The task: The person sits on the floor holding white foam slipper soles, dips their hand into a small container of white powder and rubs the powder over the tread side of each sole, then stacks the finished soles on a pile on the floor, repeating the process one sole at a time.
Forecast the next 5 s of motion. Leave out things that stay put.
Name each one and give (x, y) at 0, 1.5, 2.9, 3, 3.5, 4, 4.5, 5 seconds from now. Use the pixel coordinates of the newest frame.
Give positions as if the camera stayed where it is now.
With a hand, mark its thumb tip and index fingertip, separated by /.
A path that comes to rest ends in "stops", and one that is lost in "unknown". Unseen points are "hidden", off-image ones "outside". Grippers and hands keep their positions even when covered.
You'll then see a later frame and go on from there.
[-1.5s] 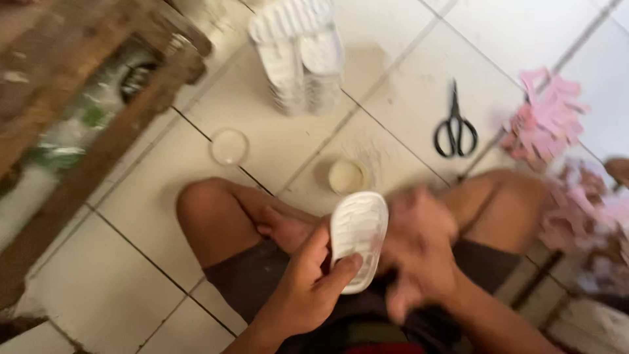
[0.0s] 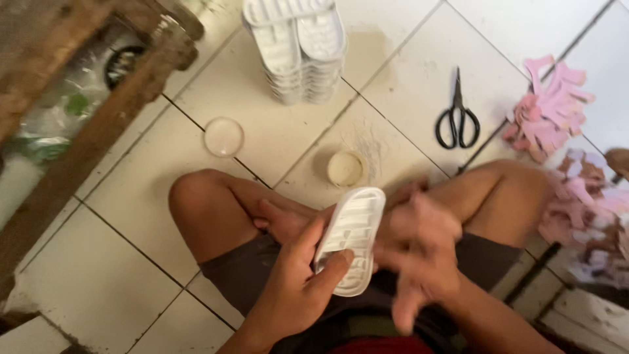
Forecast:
white foam slipper sole: (351, 241) (326, 211) (340, 239) (334, 234) (308, 92) (298, 36) stops
small round white tub with red label: (346, 169) (346, 169) (346, 169) (346, 169) (346, 169) (346, 169) (365, 188) (337, 171)
round clear plastic lid: (224, 137) (224, 137) (224, 137) (224, 137) (224, 137) (282, 153) (343, 171) (334, 165)
left hand: (352, 255)/(355, 214) (302, 207)/(336, 181) (311, 236)/(333, 199) (303, 226)/(333, 195) (269, 95)/(243, 61) (260, 130)/(221, 98) (353, 172)/(339, 141) (347, 156)/(335, 146)
right hand: (402, 326)/(373, 228) (340, 301)/(335, 228) (344, 291)/(336, 222) (368, 275)/(357, 207) (375, 110)/(376, 72) (374, 136)/(396, 102) (342, 209)/(381, 139) (324, 182)/(323, 116)

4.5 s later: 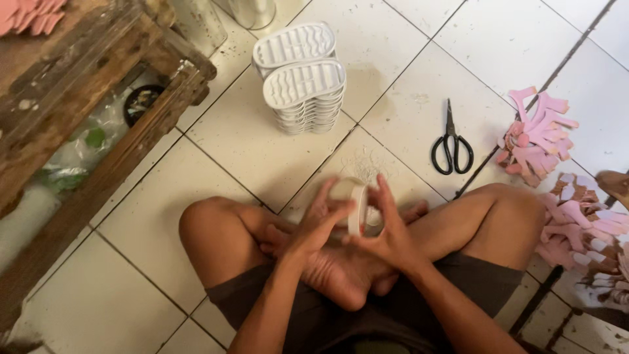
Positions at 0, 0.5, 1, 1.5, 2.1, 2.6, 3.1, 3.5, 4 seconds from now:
small round white tub with red label: (365, 213) (339, 197) (331, 198) (338, 198) (338, 201) (271, 228) outside outside outside
round clear plastic lid: (344, 198) (335, 192) (329, 194) (336, 194) (335, 195) (264, 226) outside outside outside
left hand: (353, 198)/(340, 169) (347, 183)/(336, 174) (333, 184)/(331, 175) (331, 172)/(325, 175) (333, 183)/(333, 188) (293, 241)/(231, 218) outside outside (207, 234)/(226, 253)
right hand: (343, 234)/(379, 168) (326, 208)/(325, 147) (326, 208)/(313, 154) (324, 210)/(338, 142) (325, 206)/(338, 142) (277, 248)/(272, 173) (286, 227)/(285, 166) (297, 231)/(303, 168) (309, 230)/(306, 179)

